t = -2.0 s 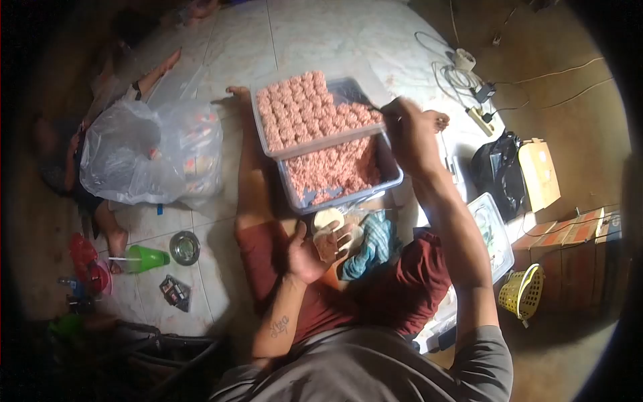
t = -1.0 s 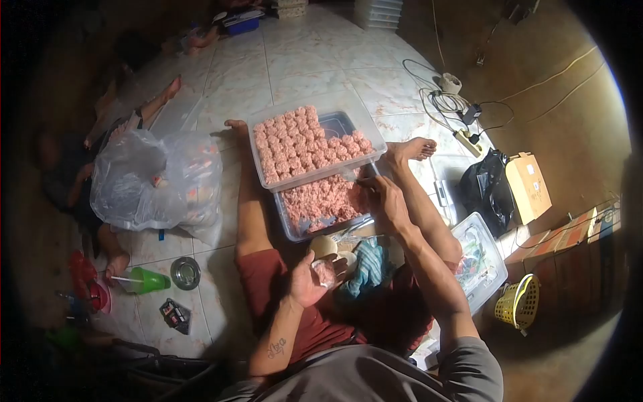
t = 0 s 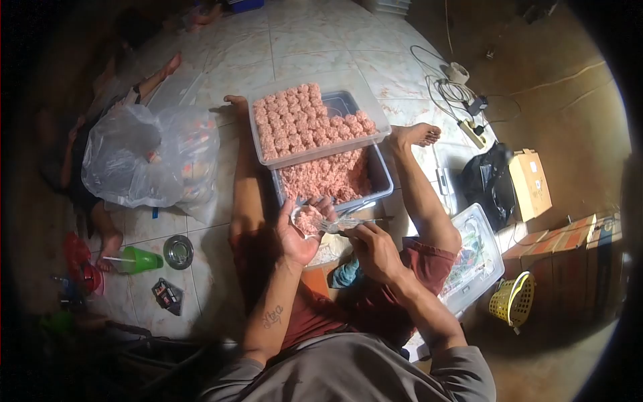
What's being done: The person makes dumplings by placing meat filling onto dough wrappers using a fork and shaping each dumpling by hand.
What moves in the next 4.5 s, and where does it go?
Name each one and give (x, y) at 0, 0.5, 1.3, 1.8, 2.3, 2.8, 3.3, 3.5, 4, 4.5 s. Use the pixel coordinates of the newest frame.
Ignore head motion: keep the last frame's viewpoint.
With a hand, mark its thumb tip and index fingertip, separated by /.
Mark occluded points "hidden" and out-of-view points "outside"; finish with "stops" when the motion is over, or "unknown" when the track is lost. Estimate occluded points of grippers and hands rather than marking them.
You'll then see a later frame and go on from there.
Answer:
metal fork: (337, 227) (344, 210) (335, 213) (334, 220) (327, 233) (336, 234) (341, 216) (333, 220) (342, 226) (335, 232)
dumpling wrapper with pink meat filling: (307, 220) (303, 227) (309, 223) (302, 219) (316, 219) (315, 237) (328, 230) (314, 238) (317, 226) (316, 227)
left hand: (285, 201)/(318, 197) (275, 203)/(314, 200) (282, 202)/(318, 193) (275, 201)/(311, 190) (285, 207)/(323, 198) (285, 210)/(334, 219) (298, 211)/(326, 204) (331, 243)/(335, 221) (341, 232)/(327, 222) (346, 240)/(331, 219)
right hand: (357, 240)/(351, 233) (362, 224)/(359, 218) (357, 226)/(352, 218) (354, 239)/(346, 229) (344, 243)/(339, 239) (356, 246)/(345, 237) (341, 235)/(344, 233) (331, 234)/(331, 236) (348, 240)/(340, 231) (344, 248)/(335, 242)

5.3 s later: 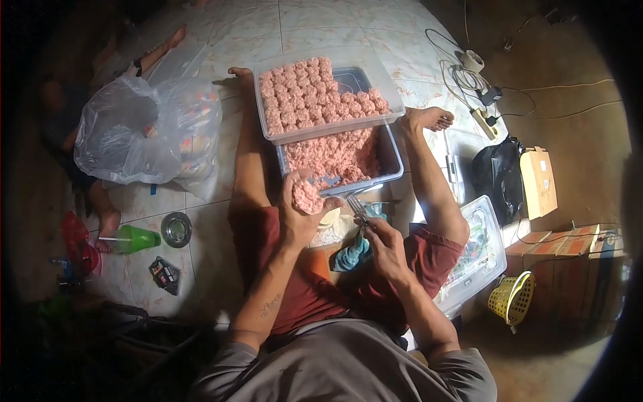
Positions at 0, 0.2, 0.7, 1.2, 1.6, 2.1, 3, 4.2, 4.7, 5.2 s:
metal fork: (359, 211) (349, 224) (349, 223) (354, 217) (338, 216) (367, 211) (366, 217) (340, 219) (351, 222) (436, 159)
dumpling wrapper with pink meat filling: (307, 197) (319, 202) (307, 204) (307, 198) (321, 206) (302, 213) (318, 220) (326, 210) (330, 213) (327, 133)
left hand: (342, 201)/(318, 182) (348, 219)/(332, 195) (339, 221)/(323, 189) (338, 218)/(319, 186) (336, 208)/(322, 199) (326, 223)/(313, 212) (343, 232)/(332, 219) (341, 219)/(330, 209) (347, 223)/(339, 213) (342, 147)/(333, 129)
right hand: (367, 231)/(360, 221) (353, 239)/(341, 234) (353, 238)/(344, 235) (365, 232)/(361, 218) (359, 230)/(350, 222) (370, 227)/(369, 226) (373, 232)/(370, 223) (371, 237)/(362, 231) (370, 240)/(365, 230) (441, 185)/(440, 173)

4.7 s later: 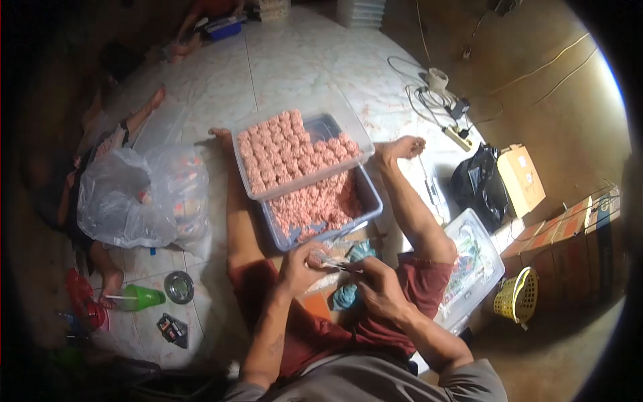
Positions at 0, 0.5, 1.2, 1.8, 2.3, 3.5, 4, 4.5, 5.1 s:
metal fork: (337, 264) (407, 190) (405, 198) (372, 206) (358, 195) (355, 198) (352, 197) (351, 198) (356, 212)
dumpling wrapper with pink meat filling: (316, 258) (303, 186) (322, 133) (315, 137) stops
dumpling wrapper with pink meat filling: hidden (315, 257) (315, 257) (315, 257) (317, 252) (308, 258) (296, 268) (305, 270) (311, 263)
left hand: (334, 266)/(325, 258) (317, 198)/(307, 183) (337, 130)/(320, 134) (320, 263)/(316, 255) (313, 264)/(314, 260) (319, 261)/(317, 260) (281, 256)/(285, 260) (305, 261)/(306, 261) (306, 266)/(310, 269)
right hand: (357, 277)/(351, 269) (416, 213)/(414, 203) (416, 215)/(414, 211) (395, 214)/(394, 213) (367, 196)/(362, 193) (363, 198)/(361, 196) (357, 193)/(359, 194) (363, 200)/(360, 195) (362, 219)/(361, 217)

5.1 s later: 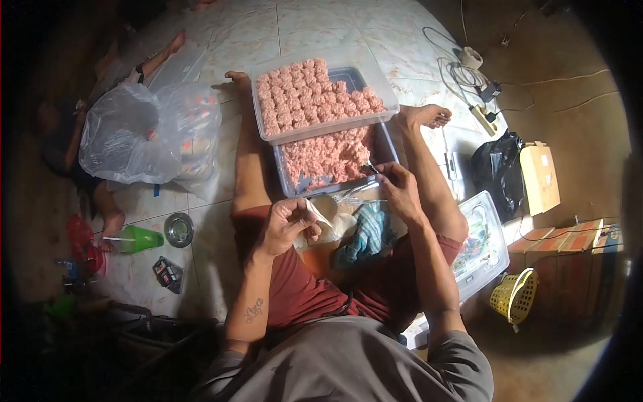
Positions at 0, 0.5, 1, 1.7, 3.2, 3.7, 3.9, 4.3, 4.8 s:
metal fork: (373, 168) (380, 168) (326, 190) (328, 203) (351, 192) (344, 207) (351, 208) (347, 207) (344, 212)
dumpling wrapper with pink meat filling: (318, 213) (314, 200) (312, 183) (310, 202) (308, 182) (317, 198) (310, 196) (319, 197) (315, 200)
left hand: (312, 214)/(316, 219) (304, 190)/(316, 180) (262, 164)/(313, 154) (278, 180)/(322, 176) (336, 193)/(321, 177) (334, 205)/(325, 193) (337, 209)/(322, 184) (340, 207)/(323, 190) (340, 220)/(326, 193)
right hand: (378, 176)/(377, 173) (385, 180)/(385, 175) (344, 207)/(336, 191) (360, 217)/(347, 202) (363, 204)/(358, 201) (347, 223)/(342, 217) (356, 226)/(348, 224) (357, 227)/(351, 222) (353, 233)/(346, 223)

